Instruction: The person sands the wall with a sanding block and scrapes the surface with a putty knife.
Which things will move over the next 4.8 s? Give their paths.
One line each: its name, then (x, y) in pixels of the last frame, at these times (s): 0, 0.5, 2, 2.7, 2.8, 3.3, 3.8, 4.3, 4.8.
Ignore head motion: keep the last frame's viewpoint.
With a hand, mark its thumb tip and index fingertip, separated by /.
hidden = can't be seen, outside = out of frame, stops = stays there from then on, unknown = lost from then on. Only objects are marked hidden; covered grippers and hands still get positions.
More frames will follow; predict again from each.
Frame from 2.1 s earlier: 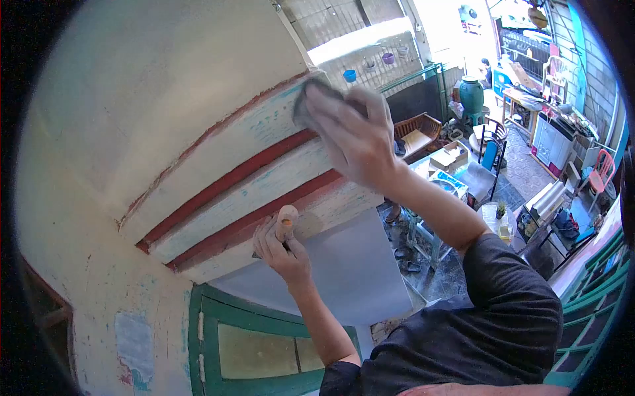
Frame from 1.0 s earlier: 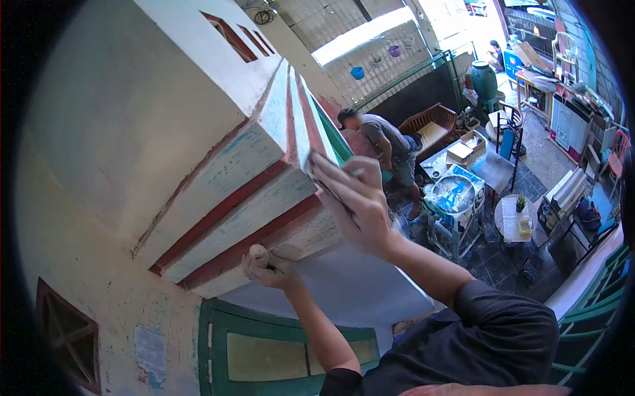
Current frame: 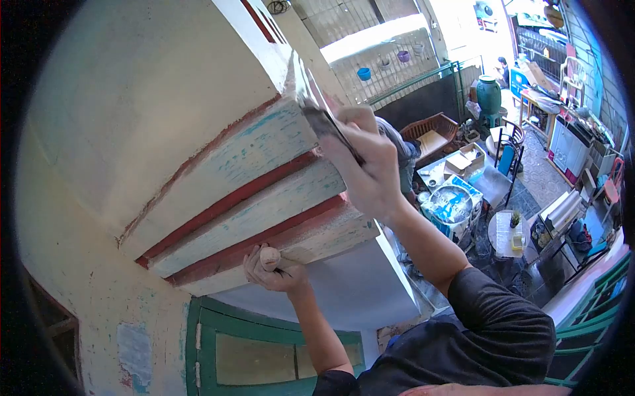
folded gray sandpaper: (323, 125) (307, 99) (287, 74) (322, 126) (324, 133) (289, 79) (320, 126) (320, 124) (304, 94)
left hand: (268, 254)/(261, 251) (270, 251)/(262, 249) (267, 255)/(260, 249) (263, 257)/(260, 253) (267, 254)/(250, 252) (264, 256)/(248, 254) (265, 257)/(252, 252) (264, 256)/(259, 249) (266, 255)/(263, 250)
right hand: (323, 145)/(312, 115) (307, 119)/(300, 100) (298, 99)/(286, 88) (321, 138)/(312, 117) (328, 147)/(315, 121) (296, 96)/(280, 85) (323, 143)/(305, 127) (323, 132)/(307, 112) (313, 112)/(304, 89)

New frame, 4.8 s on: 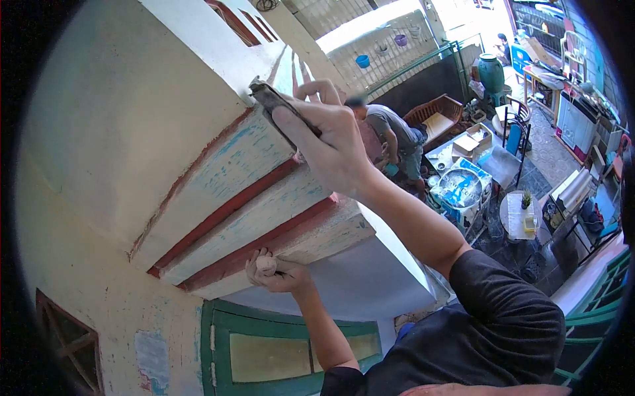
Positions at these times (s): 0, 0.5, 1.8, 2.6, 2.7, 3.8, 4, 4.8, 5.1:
folded gray sandpaper: (274, 104) (299, 144) (312, 166) (295, 140) (273, 114) (295, 81) (312, 148) (318, 156) (271, 100)
putty knife with wooden handle: (265, 267) (265, 266) (264, 267) (273, 266) (274, 265) stops
right hand: (284, 122)/(275, 97) (299, 165)/(284, 136) (316, 180)/(304, 153) (291, 166)/(286, 141) (272, 147)/(271, 121) (293, 111)/(318, 133) (306, 161)/(301, 140) (316, 167)/(314, 145) (276, 132)/(273, 112)

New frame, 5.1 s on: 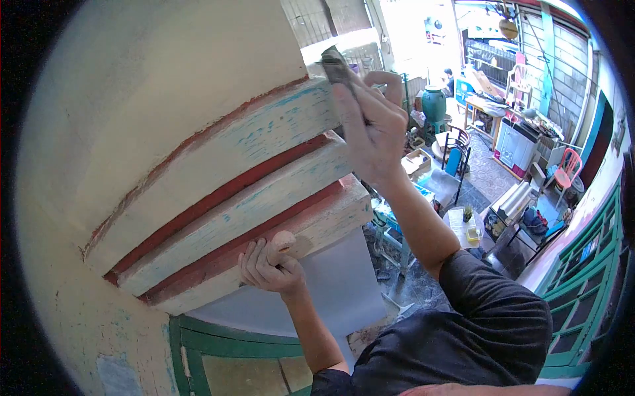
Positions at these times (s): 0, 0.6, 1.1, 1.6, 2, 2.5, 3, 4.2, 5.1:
folded gray sandpaper: (338, 73) (283, 160) (208, 142) (243, 155) (248, 155) (279, 149) (269, 113) (365, 176) (402, 257)
right hand: (337, 100)/(333, 85) (294, 181)/(276, 158) (233, 171)/(203, 151) (266, 182)/(237, 164) (269, 182)/(242, 163) (287, 172)/(264, 156) (283, 144)/(260, 121) (371, 205)/(367, 186) (405, 247)/(398, 258)

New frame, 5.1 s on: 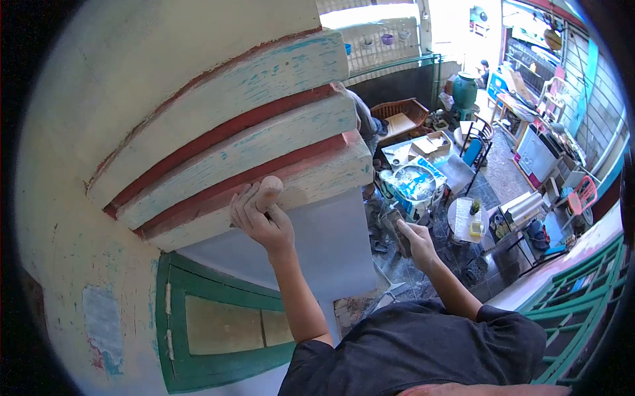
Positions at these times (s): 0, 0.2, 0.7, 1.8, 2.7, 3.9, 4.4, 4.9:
folded gray sandpaper: (397, 230) (393, 234) (378, 240) (331, 267) (340, 279) (253, 247) (172, 124) (168, 100)
putty knife with wooden handle: (262, 199) (261, 201) (263, 200) (304, 258) (330, 289) (360, 261) (367, 262) (355, 207)
left hand: (270, 192)/(259, 191) (267, 194)/(257, 190) (266, 194)/(260, 189) (304, 257)/(315, 258) (332, 271)/(331, 253) (261, 251)/(249, 235) (194, 114)/(180, 120) (194, 104)/(181, 87)
right hand: (403, 220)/(393, 230) (397, 223)/(386, 233) (379, 229)/(370, 237) (333, 251)/(324, 258) (344, 248)/(334, 261) (360, 230)/(356, 235) (366, 228)/(362, 228) (382, 154)/(364, 152)

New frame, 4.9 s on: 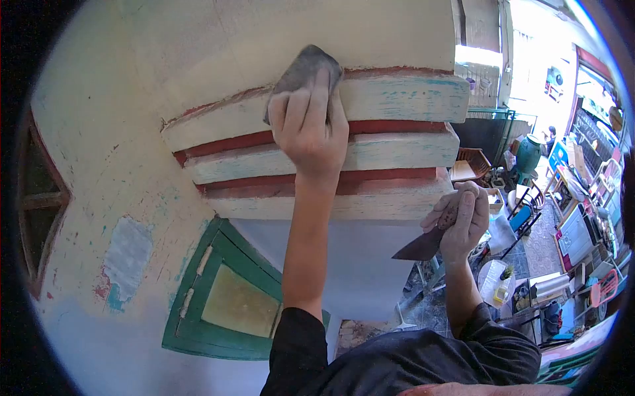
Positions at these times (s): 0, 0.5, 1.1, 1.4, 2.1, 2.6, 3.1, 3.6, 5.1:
folded gray sandpaper: (305, 79) (330, 106) (343, 111) (346, 112) (353, 117) (340, 82) (348, 89) (324, 93) (290, 95)
putty knife with wooden handle: (435, 234) (426, 228) (422, 227) (428, 223) (431, 219) (433, 220) (435, 223) (437, 223) (431, 214)
left hand: (326, 93)/(324, 73) (342, 118)/(344, 101) (360, 123)/(364, 107) (360, 124)/(361, 103) (365, 133)/(370, 110) (353, 110)/(359, 89) (359, 112)/(368, 91) (339, 107)/(333, 100) (308, 93)/(294, 94)
right hand: (471, 195)/(456, 189) (458, 188)/(446, 181) (449, 192)/(440, 187) (456, 189)/(444, 184) (454, 183)/(448, 177) (459, 179)/(450, 173) (468, 177)/(456, 172) (467, 178)/(455, 174) (459, 184)/(452, 178)

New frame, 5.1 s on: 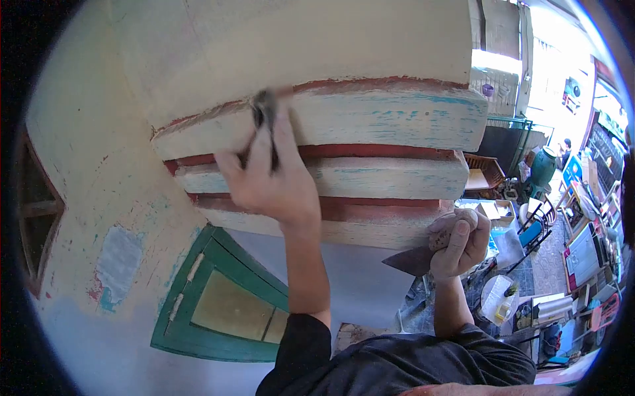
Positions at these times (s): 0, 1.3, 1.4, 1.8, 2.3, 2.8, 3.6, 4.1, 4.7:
folded gray sandpaper: (263, 114) (302, 137) (272, 104) (261, 94) (315, 123) (331, 112) (304, 76) (321, 122) (253, 94)
putty knife with wooden handle: (427, 253) (419, 257) (419, 258) (424, 265) (418, 267) (417, 268) (423, 269) stops
left hand: (284, 111)/(268, 112) (319, 138)/(309, 134) (288, 107)/(276, 105) (279, 93)/(269, 101) (325, 133)/(318, 135) (347, 123)/(336, 131) (330, 88)/(324, 110) (334, 133)/(326, 140) (273, 97)/(265, 111)

